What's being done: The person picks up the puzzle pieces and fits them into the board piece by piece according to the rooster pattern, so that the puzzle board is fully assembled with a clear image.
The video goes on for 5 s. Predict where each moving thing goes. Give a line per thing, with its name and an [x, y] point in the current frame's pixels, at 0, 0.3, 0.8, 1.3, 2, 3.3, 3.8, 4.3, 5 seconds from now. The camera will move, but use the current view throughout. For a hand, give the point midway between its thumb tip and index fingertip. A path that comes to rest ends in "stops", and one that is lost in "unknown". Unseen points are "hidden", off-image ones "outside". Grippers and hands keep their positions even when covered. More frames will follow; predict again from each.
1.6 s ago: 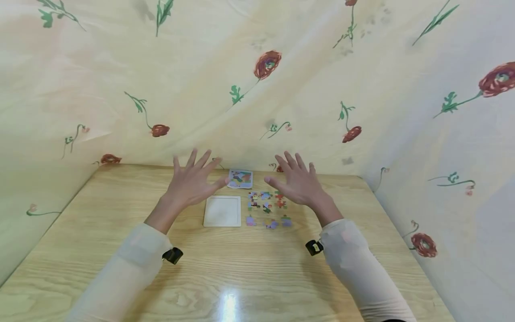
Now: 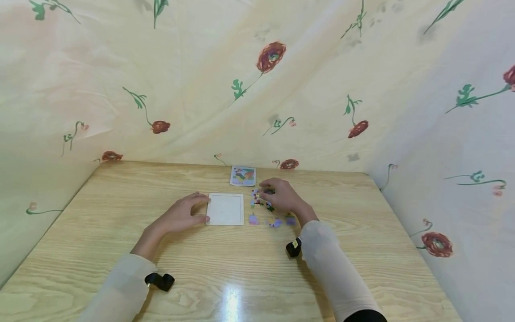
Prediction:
puzzle corner piece with red sun and rooster comb: [255, 193] [255, 193] [255, 194] [254, 196] [243, 198] [217, 201] stops
right hand: [268, 190] [267, 192] [265, 194] [265, 197] [254, 199] [228, 202] [226, 201] [226, 200] [263, 192]

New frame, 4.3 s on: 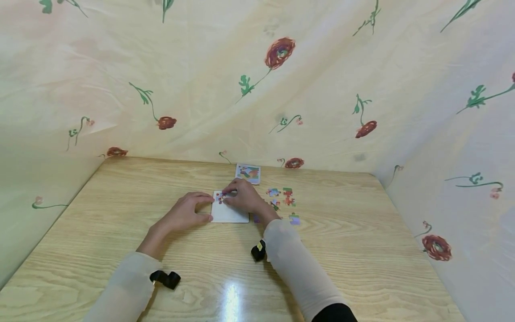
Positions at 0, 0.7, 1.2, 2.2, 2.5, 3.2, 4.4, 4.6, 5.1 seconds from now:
blue sky puzzle edge piece: [274, 192] [274, 192] [274, 192] [274, 192] [274, 191] [264, 193] [234, 193] stops
right hand: [231, 197] [269, 190] [284, 191] [284, 192] [284, 192] [274, 195] [244, 195] stops

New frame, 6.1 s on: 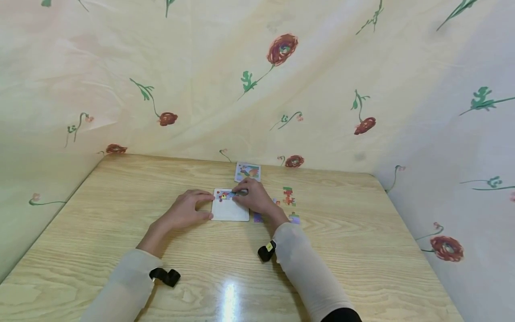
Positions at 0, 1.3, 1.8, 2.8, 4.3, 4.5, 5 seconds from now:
green and orange puzzle corner piece: [288, 191] [288, 191] [288, 191] [289, 189] [260, 186] [253, 187] [244, 191]
right hand: [240, 196] [283, 185] [298, 187] [298, 188] [269, 186] [262, 188] [254, 192]

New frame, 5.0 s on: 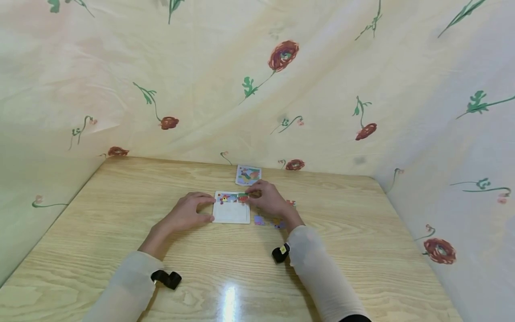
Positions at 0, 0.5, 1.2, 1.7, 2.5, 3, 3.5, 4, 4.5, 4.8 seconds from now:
puzzle edge piece with dark rooster breast: [261, 205] [261, 205] [261, 205] [261, 205] [261, 205] [261, 205] [261, 205] [261, 205] [253, 202] [239, 203]
right hand: [253, 198] [251, 199] [251, 199] [251, 199] [258, 197] [272, 202] [272, 207] [272, 206] [262, 203] [250, 204]

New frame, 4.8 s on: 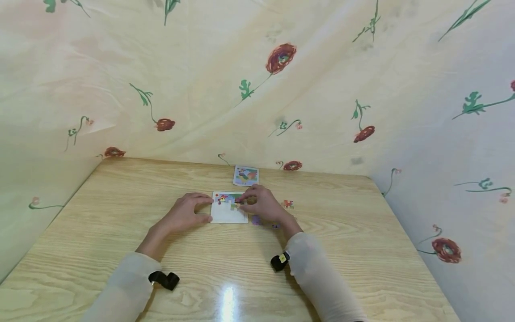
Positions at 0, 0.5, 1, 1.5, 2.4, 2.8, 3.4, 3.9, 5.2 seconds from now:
puzzle edge piece with dark rooster breast: [236, 206] [224, 206] stops
right hand: [247, 206] [235, 208] [232, 207] [231, 207] [227, 207] [227, 208] [227, 207] [231, 203] [285, 207]

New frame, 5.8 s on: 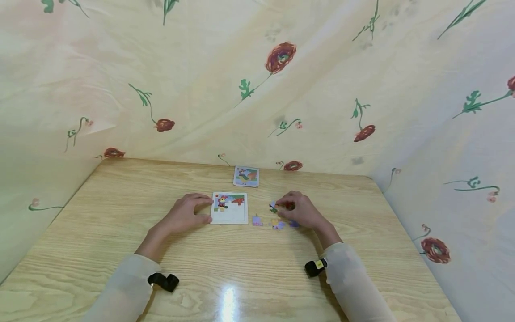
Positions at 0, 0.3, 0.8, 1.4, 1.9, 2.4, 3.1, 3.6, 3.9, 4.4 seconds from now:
puzzle piece with dark green rooster wing: [274, 207] [274, 208] [274, 208] [265, 206] [242, 206] [231, 207] stops
right hand: [285, 210] [284, 210] [284, 209] [275, 207] [252, 207] [242, 209] [240, 209] stops

